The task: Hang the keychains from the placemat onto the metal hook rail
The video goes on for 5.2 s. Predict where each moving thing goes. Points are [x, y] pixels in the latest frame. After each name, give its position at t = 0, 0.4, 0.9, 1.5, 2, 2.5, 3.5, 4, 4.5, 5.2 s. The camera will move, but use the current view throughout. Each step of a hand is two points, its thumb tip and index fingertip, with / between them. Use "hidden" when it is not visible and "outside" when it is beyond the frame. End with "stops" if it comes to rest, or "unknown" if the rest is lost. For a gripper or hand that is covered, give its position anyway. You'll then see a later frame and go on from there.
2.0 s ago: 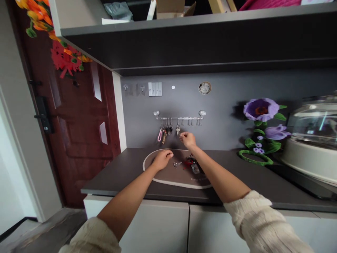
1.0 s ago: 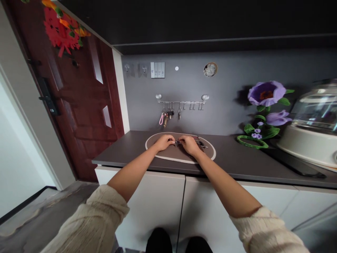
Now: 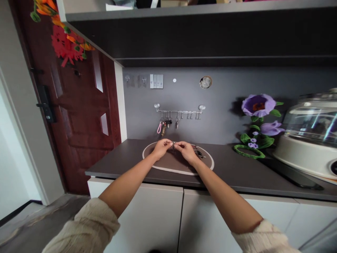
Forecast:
small silver keys on a ring: [173, 146] [177, 144] [185, 130] [182, 121] stops
keychain with red strap: [185, 154] [185, 154] [185, 154] [185, 154] [185, 154] [185, 154] [186, 155] [185, 151] [183, 147] [180, 141]
left hand: [173, 144]/[173, 144] [176, 141]/[176, 141] [179, 136]/[179, 140] [180, 140]/[180, 144] [180, 140]/[180, 144] [180, 142]/[181, 144] [184, 155]/[183, 156] [183, 148]/[183, 149] [183, 141]/[182, 142] [178, 136]/[177, 137]
right hand: [175, 145]/[174, 146] [178, 142]/[178, 143] [187, 126]/[187, 127] [184, 118]/[183, 118] [183, 121]/[183, 121] [187, 126]/[185, 125] [191, 143]/[189, 142] [190, 144]/[188, 143] [190, 144]/[187, 143] [187, 141]/[185, 142]

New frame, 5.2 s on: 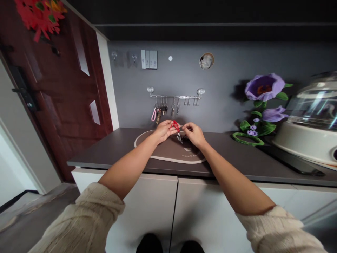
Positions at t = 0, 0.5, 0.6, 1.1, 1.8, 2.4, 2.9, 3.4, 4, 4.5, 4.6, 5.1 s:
keychain with red strap: [176, 128] [177, 126] [176, 125] [181, 125] [184, 112] [185, 107] [186, 107] [184, 112] stops
left hand: [174, 123]/[173, 123] [174, 122]/[173, 122] [174, 122]/[174, 122] [178, 124]/[177, 124] [178, 127]/[178, 129] [176, 128]/[177, 131] [176, 128]/[177, 130] [176, 128]/[177, 130] [177, 131]/[177, 132] [179, 137]/[179, 137] [180, 139]/[180, 139] [180, 140]/[180, 141]
right hand: [183, 128]/[182, 129] [179, 130]/[179, 130] [180, 130]/[179, 130] [186, 123]/[186, 126] [186, 104]/[188, 106] [189, 100]/[188, 101] [189, 100]/[188, 101] [187, 104]/[186, 105] [190, 104]/[188, 104] [192, 125]/[188, 123] [192, 129]/[189, 128] [193, 133]/[189, 132]

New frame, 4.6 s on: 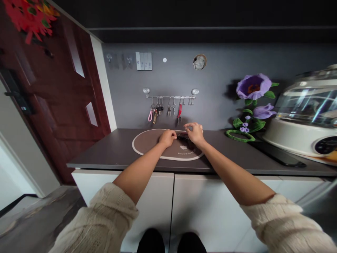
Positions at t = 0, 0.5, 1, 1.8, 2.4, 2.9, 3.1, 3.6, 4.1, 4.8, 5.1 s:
keychain with black fob and brown strap: [182, 138] [182, 138] [181, 138] [177, 134] [180, 134] [184, 125] [184, 119] [187, 111] [187, 112] [185, 114] [185, 116]
left hand: [176, 138]/[177, 137] [177, 139]/[176, 140] [174, 134]/[176, 136] [172, 128]/[175, 130] [173, 126]/[175, 127] [174, 127]/[175, 129] stops
right hand: [187, 128]/[184, 127] [188, 132]/[185, 131] [187, 132]/[184, 131] [180, 131]/[178, 130] [183, 128]/[183, 130] [186, 117]/[187, 120] [187, 110]/[188, 112] [188, 104]/[188, 104] [187, 105]/[187, 105] [187, 109]/[186, 109] [188, 110]/[187, 110]

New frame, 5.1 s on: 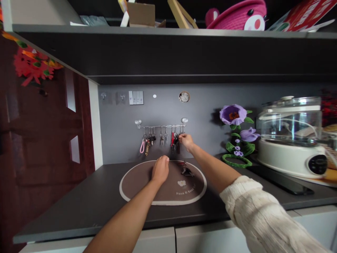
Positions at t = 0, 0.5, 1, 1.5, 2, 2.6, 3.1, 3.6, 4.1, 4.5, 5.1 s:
black and silver keys on a ring: [187, 171] [187, 171] [187, 171] [187, 170] [186, 169] [182, 167] [181, 165] [187, 166] [190, 158] [189, 144] [183, 137]
left hand: [167, 159]/[169, 162] [173, 161]/[174, 163] [182, 166]/[181, 166] [183, 172]/[182, 174] [180, 165]/[180, 167] [175, 158]/[177, 164] [175, 155]/[175, 163] [177, 159]/[177, 167] stops
right hand: [179, 137]/[178, 137] [182, 142]/[181, 141] [190, 160]/[189, 160] [190, 166]/[189, 166] [189, 165]/[188, 166] [185, 162]/[186, 162] [183, 167]/[183, 166] [188, 158]/[187, 160] [191, 149]/[190, 151] [188, 135]/[188, 137] [184, 129]/[183, 131]

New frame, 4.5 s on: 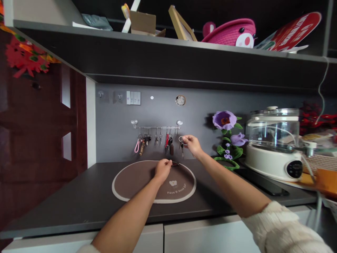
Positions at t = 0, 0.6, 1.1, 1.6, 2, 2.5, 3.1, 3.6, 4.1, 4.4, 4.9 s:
black and silver keys on a ring: [182, 145] [177, 139] [175, 141] stops
left hand: [172, 160]/[172, 166] [171, 161]/[172, 167] [171, 160]/[172, 166] [170, 160]/[171, 165] [168, 159]/[169, 164] [166, 158]/[167, 163] [167, 162]/[167, 163] [168, 165]/[168, 165] [167, 163]/[168, 162] [168, 160]/[169, 160] [169, 159]/[171, 160]
right hand: [182, 137]/[182, 139] [178, 131]/[177, 133] [178, 133]/[177, 134] [178, 136]/[176, 137] [177, 136]/[176, 137] [179, 140]/[179, 141] [177, 164]/[178, 164] [178, 165]/[177, 165] [179, 160]/[177, 161] [178, 157]/[175, 156] [173, 158]/[170, 158]

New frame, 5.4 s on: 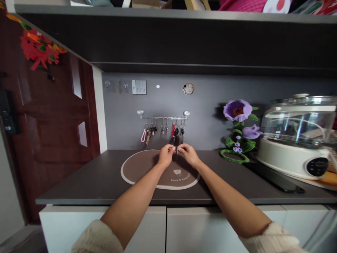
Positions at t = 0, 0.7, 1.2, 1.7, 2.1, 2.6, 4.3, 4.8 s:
keychain with black fob and brown strap: [177, 134] [177, 134] [177, 134] [177, 134] [177, 134] [177, 134] [176, 130] [180, 126]
keychain with slim reddish clip: [176, 151] [188, 131] [187, 127] [185, 131] [185, 132] [185, 132] [182, 127] [186, 126]
bunch of keychains with pink loop: [148, 134] [148, 134] [148, 134] [148, 134] [148, 134] [148, 134] hidden [150, 124]
left hand: [174, 148]/[175, 149] [174, 152]/[176, 154] [174, 153]/[175, 154] [173, 152]/[174, 154] [172, 151]/[173, 152] [172, 150]/[162, 131] unknown
right hand: [178, 148]/[178, 149] [190, 128]/[187, 130] [187, 125]/[186, 126] [186, 128]/[186, 129] [187, 132]/[186, 132] [182, 144]/[191, 129] [168, 130]/[185, 126] [176, 126]/[188, 124]

